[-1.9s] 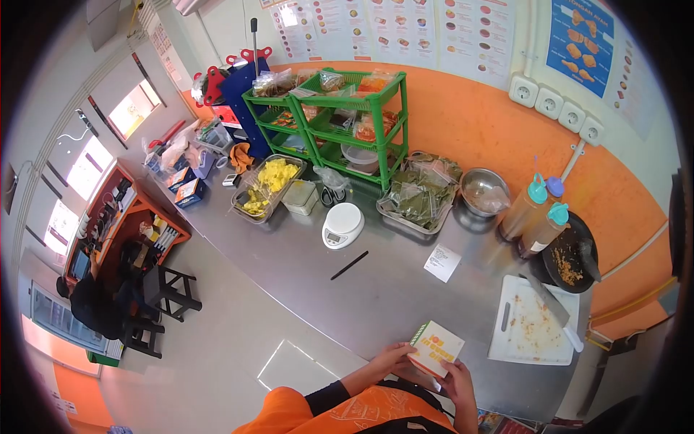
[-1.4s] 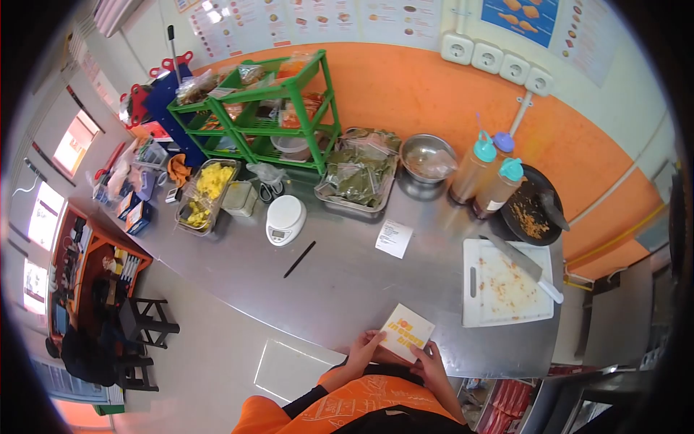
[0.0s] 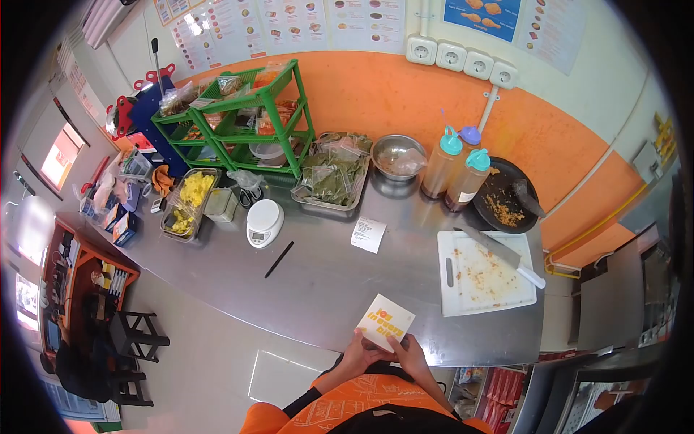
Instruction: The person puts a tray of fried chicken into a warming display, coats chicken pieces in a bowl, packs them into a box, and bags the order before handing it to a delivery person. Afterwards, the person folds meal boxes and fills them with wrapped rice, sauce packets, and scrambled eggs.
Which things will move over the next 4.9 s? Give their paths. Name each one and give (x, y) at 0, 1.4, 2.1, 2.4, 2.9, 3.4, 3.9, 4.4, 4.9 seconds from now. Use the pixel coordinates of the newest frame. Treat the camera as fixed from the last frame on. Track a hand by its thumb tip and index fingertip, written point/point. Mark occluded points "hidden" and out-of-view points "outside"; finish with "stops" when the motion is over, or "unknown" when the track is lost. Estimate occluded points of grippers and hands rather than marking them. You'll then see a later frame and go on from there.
small white meal box with yellow lettering: (385, 323) (129, 350) (80, 277) (79, 262) (71, 225) (71, 195) (78, 195) (85, 207) (93, 206)
white printed order receipt: (368, 234) (173, 274) hidden hidden hidden (78, 207) (83, 208) (87, 206) (90, 205)
left hand: (358, 326)/(378, 330) (132, 349)/(148, 349) (80, 290)/(90, 284) (79, 273)/(88, 269) (73, 230)/(79, 229) (74, 198)/(81, 196) (80, 199)/(86, 198) (88, 207)/(94, 210) (93, 199)/(93, 201)
right hand: (390, 340)/(402, 337) (170, 274)/(175, 256) (138, 197)/(143, 197) (130, 200)/(132, 202) (125, 203)/(126, 202) (77, 205)/(78, 204) (86, 203)/(87, 203) (91, 206)/(96, 208) (99, 201)/(102, 205)

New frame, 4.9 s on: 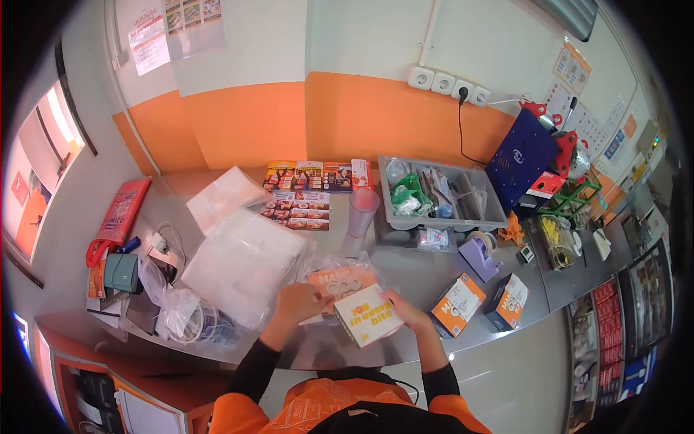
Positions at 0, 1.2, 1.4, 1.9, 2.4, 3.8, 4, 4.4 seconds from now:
small white meal box with yellow lettering: (369, 315) (349, 298) (346, 292) (341, 281) (341, 287) (360, 280) stops
white printed order receipt: (311, 318) (307, 339) (310, 336) (311, 335) (314, 330) (421, 309) (432, 309) (442, 315)
left hand: (329, 298)/(314, 301) (315, 319)/(289, 287) (319, 320)/(300, 279) (325, 317)/(307, 278) (310, 313)/(295, 295) (411, 295)/(411, 294) (424, 295)/(422, 296) (434, 301)/(433, 304)
right hand: (382, 293)/(374, 300) (360, 280)/(355, 278) (361, 275)/(370, 255) (353, 267)/(369, 253) (344, 306)/(361, 275) (502, 261)/(500, 264) (502, 266)/(500, 267) (503, 274)/(502, 269)

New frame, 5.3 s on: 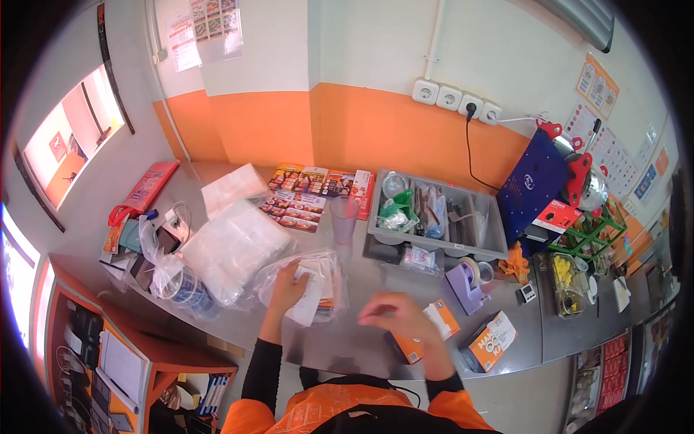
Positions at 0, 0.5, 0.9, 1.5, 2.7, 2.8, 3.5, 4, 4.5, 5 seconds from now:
white printed order receipt: (306, 295) (292, 280) (293, 277) (297, 279) (270, 272) (270, 272) (270, 272) (270, 272) (296, 285) (313, 293)
clear plastic bag with orange meal box: (304, 286) (304, 286) (304, 286) (304, 286) (304, 286) (307, 284) (289, 278) (287, 285) (296, 282) (312, 283)
strip of clear tape: (381, 285) (301, 263) (300, 261) hidden hidden hidden hidden hidden hidden hidden
left hand: (305, 277)/(301, 264) (302, 267)/(297, 260) (293, 270)/(293, 255) (297, 270)/(285, 244) (270, 298)/(253, 279) (273, 303)/(265, 291) (262, 279)/(260, 274) (264, 265)/(262, 257) (299, 293)/(291, 256) (316, 288)/(316, 273)
right hand: (366, 321)/(365, 317) (301, 264)/(302, 260) (310, 258)/(311, 254) (310, 262)/(318, 239) (335, 273)/(347, 260) (335, 282)/(344, 277) (307, 251)/(316, 243) (265, 267)/(267, 252) (269, 255)/(278, 255) (319, 279)/(324, 237)

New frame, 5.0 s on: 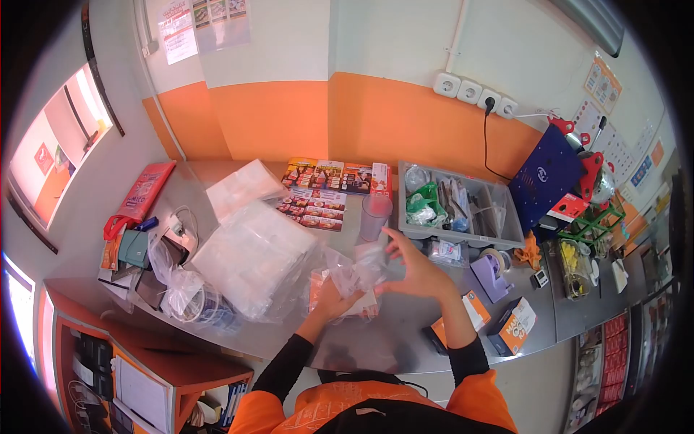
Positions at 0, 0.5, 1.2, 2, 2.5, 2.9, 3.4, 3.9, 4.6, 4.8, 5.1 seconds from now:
white printed order receipt: (356, 298) (354, 303) (361, 330) (368, 296) (371, 300) (370, 299) stops
clear plastic bag with orange meal box: (346, 286) (353, 296) (363, 318) (365, 298) (371, 306) (368, 305) (374, 306) (368, 306) stops
thin white cable tie: hidden hidden hidden hidden (510, 219) (449, 309) (410, 313) (372, 316) (365, 310) stops
left hand: (358, 293)/(356, 278) (364, 297)/(364, 279) (371, 318)/(373, 309) (360, 289)/(356, 296) (346, 305)/(355, 307) (358, 311)/(355, 296) (374, 317)/(363, 306) (361, 305)/(357, 302) (359, 308)/(355, 305) (359, 309)/(356, 304) (363, 313)/(362, 308)
right hand: (381, 289)/(381, 244) (373, 316)/(372, 288) (378, 348)/(371, 325) (504, 236)/(504, 234) (514, 228)/(516, 227) (464, 310)/(466, 308) (371, 316)/(376, 318) (376, 318)/(376, 315) (370, 312)/(366, 312) stops

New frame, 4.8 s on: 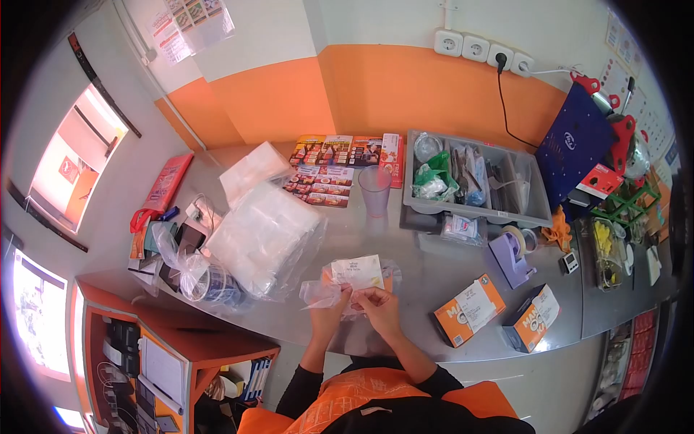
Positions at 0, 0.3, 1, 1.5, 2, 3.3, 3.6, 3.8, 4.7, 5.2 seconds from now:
white printed order receipt: (357, 277) (356, 276) (356, 279) (355, 277) (324, 346) (138, 377) (143, 369) (137, 370) (152, 361) (138, 382)
clear plastic bag with orange meal box: (355, 286) (355, 287) (356, 291) (355, 291) (331, 355) (145, 382) (147, 371) (142, 371) (156, 371) (139, 389)
thin white cable tie: (355, 292) (356, 291) (366, 311) hidden hidden hidden hidden hidden hidden hidden
left hand: (348, 292)/(345, 286) (351, 296)/(350, 290) (357, 308)/(358, 300) (356, 313)/(350, 298) (297, 384)/(317, 362) (148, 406)/(152, 396) (161, 427)/(168, 422) outside outside outside
right hand: (358, 295)/(355, 293) (358, 295)/(356, 293) (380, 314)/(378, 312) (364, 311)/(354, 292) (346, 373)/(335, 374) (152, 386)/(143, 376) (141, 372)/(135, 360) (138, 368)/(133, 357) (147, 363)/(152, 348) (143, 388)/(133, 374)

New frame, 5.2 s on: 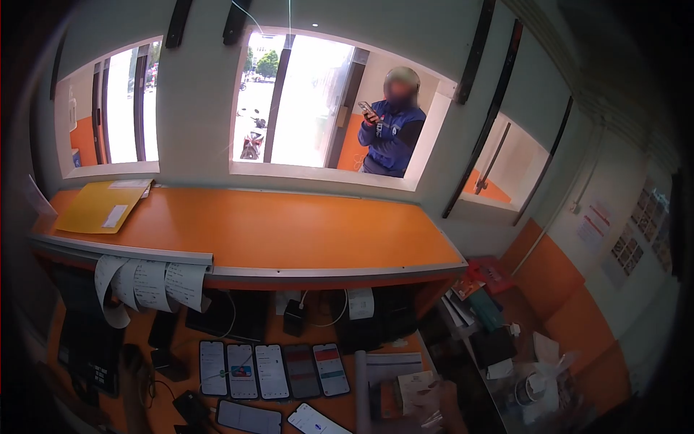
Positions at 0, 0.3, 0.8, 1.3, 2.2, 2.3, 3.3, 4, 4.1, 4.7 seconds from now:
clear plastic bag with orange meal box: (409, 398) (415, 399) (423, 401) (465, 300) (381, 221) (385, 222) (385, 222) hidden hidden hidden
curled white printed receipt: (360, 304) (360, 304) (360, 304) (360, 304) (360, 304) (360, 304) (412, 355) (389, 415) (386, 419) outside
left hand: (149, 388)/(157, 391) (163, 402)/(172, 405) outside outside outside (268, 433)/(256, 432) (379, 367)/(371, 361) (393, 427)/(392, 416) (392, 430)/(391, 419) outside
right hand: (420, 404)/(434, 386) (425, 404)/(429, 393) (443, 392)/(440, 388) (511, 228)/(506, 214) (392, 194)/(408, 186) (405, 237)/(414, 235) (415, 359)/(406, 350) (409, 424)/(408, 409) (408, 427)/(406, 415) (412, 425)/(412, 421)

